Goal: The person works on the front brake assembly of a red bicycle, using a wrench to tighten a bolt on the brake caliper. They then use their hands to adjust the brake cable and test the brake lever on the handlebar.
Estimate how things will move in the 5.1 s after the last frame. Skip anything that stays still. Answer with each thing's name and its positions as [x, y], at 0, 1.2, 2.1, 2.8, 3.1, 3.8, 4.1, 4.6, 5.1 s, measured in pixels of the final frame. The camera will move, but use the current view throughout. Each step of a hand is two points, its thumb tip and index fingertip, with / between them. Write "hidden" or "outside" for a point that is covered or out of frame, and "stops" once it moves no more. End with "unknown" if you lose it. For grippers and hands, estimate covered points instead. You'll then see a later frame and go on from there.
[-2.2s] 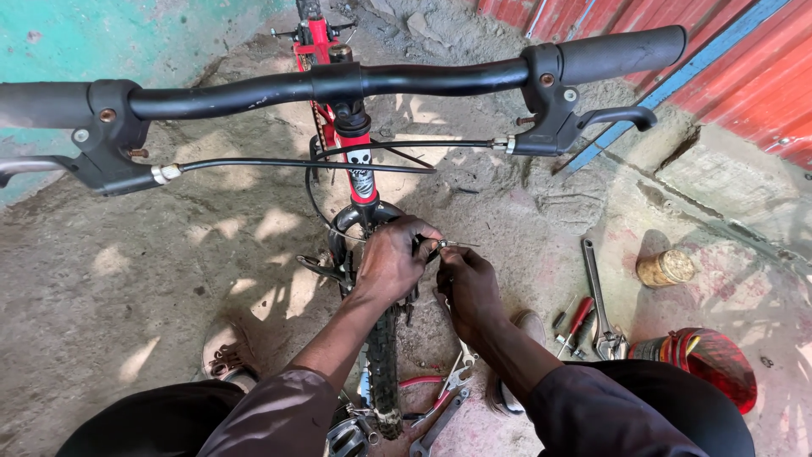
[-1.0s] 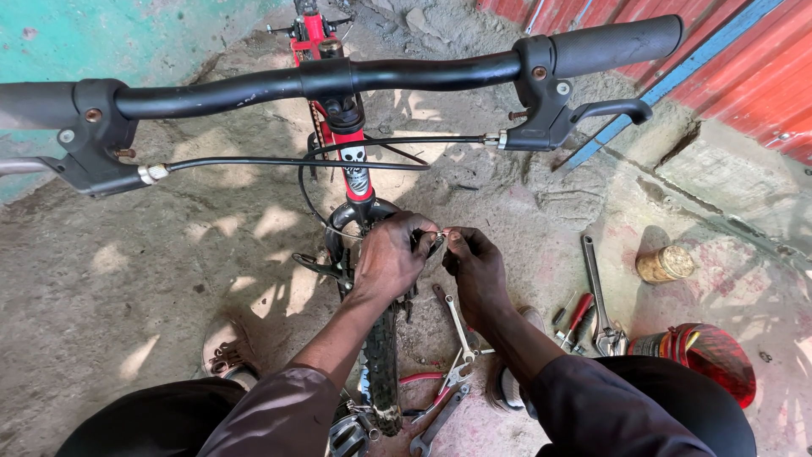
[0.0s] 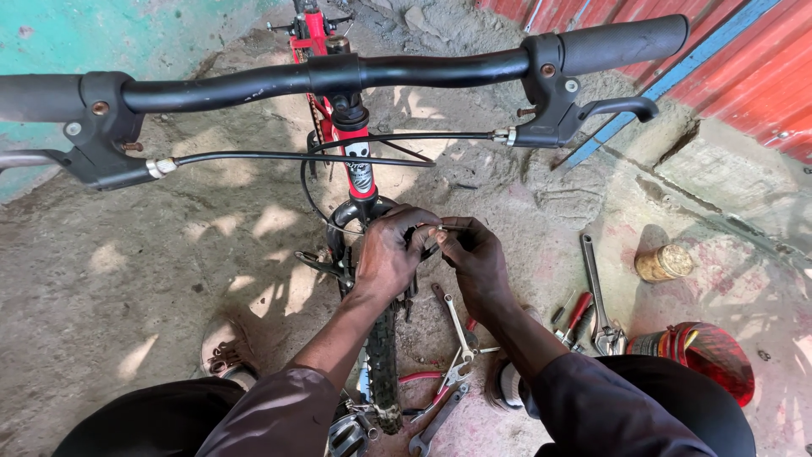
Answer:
left hand: [430, 229]/[440, 226] [428, 236]/[436, 234] [428, 246]/[432, 236] stops
right hand: [432, 234]/[434, 226] [449, 232]/[442, 232] [445, 240]/[442, 238] [477, 245]/[482, 225] [482, 228]/[474, 220] [449, 245]/[447, 239] [447, 243]/[449, 239] [441, 242]/[446, 239] [441, 246]/[445, 244]

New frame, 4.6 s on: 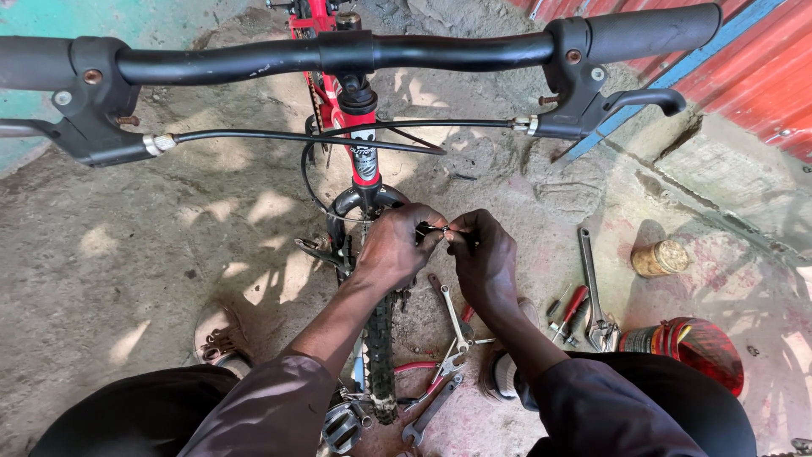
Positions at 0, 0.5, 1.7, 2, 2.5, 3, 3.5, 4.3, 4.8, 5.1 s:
right hand: [445, 234]/[451, 231] [445, 238]/[450, 236] [475, 219]/[462, 228] [456, 236]/[454, 228] [447, 239]/[455, 237] stops

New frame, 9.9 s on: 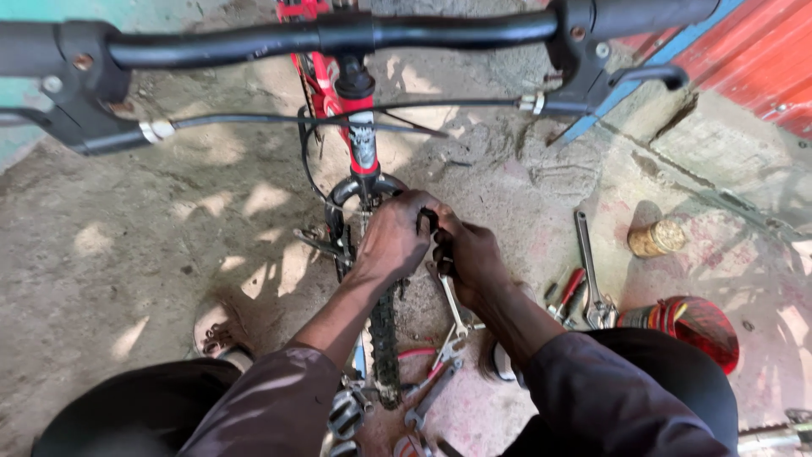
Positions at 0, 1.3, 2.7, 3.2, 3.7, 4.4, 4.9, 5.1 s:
red bicycle: [362, 140] [354, 147] [368, 131] [375, 147] [392, 135] [375, 141] [364, 165] [387, 171]
left hand: [423, 215]/[442, 211] [431, 222]/[440, 215] [444, 227]/[444, 220] [440, 230]/[445, 223] [450, 251]/[447, 242] [377, 250]/[357, 247] [327, 258]/[315, 223] [339, 252]/[335, 229]
right hand: [442, 210]/[438, 234] [481, 344]/[483, 333] [467, 300]/[470, 293] [437, 164]/[454, 124] [387, 147]/[440, 92] [371, 151]/[387, 132] [363, 185]/[390, 177] [380, 186]/[394, 190]

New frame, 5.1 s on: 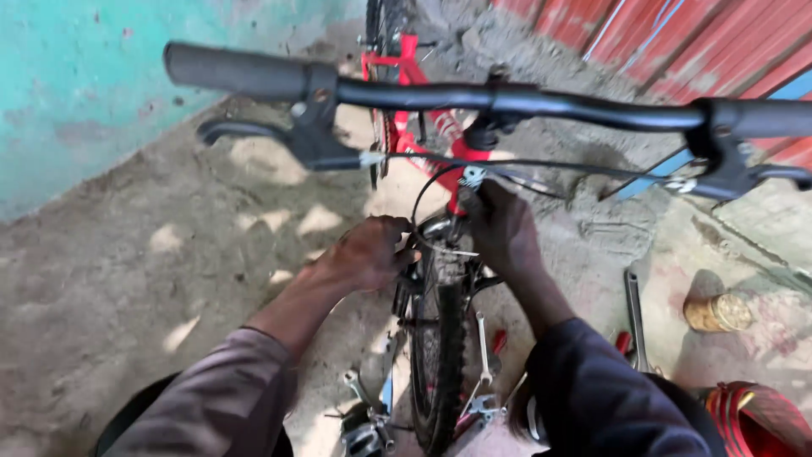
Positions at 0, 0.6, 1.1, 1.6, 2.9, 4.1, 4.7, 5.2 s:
red bicycle: [469, 185] [488, 181] [481, 195] [468, 190] [474, 174] [471, 185] [483, 185] [451, 171]
left hand: [411, 251]/[409, 232] [402, 260]/[390, 280] [393, 261]/[388, 257] [389, 268]/[385, 266] [421, 235]/[401, 219] [380, 266]/[374, 271] [394, 239]/[371, 241] [421, 212]/[416, 203]
right hand: [465, 196]/[473, 203] [468, 228]/[468, 197] [468, 242]/[462, 194] [467, 258]/[468, 208] [493, 222]/[476, 192] [473, 230]/[466, 212] [482, 228]/[476, 212] [498, 214]/[509, 205]

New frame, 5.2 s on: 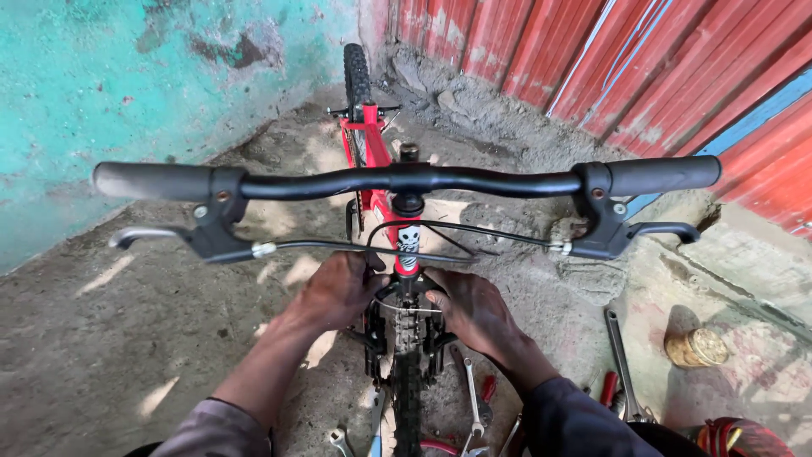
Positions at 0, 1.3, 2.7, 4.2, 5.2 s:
red bicycle: [407, 246] [411, 256] [407, 279] [418, 248] [417, 247]
folding hex key set: outside outside outside hidden [480, 396]
left hand: [380, 290]/[376, 280] [388, 291]/[385, 287] [386, 314]/[384, 310] [396, 286]/[402, 276] [404, 285]/[399, 283]
right hand: [456, 285]/[466, 275] [435, 307]/[436, 287] [450, 357]/[432, 312] outside [468, 359]/[471, 359]

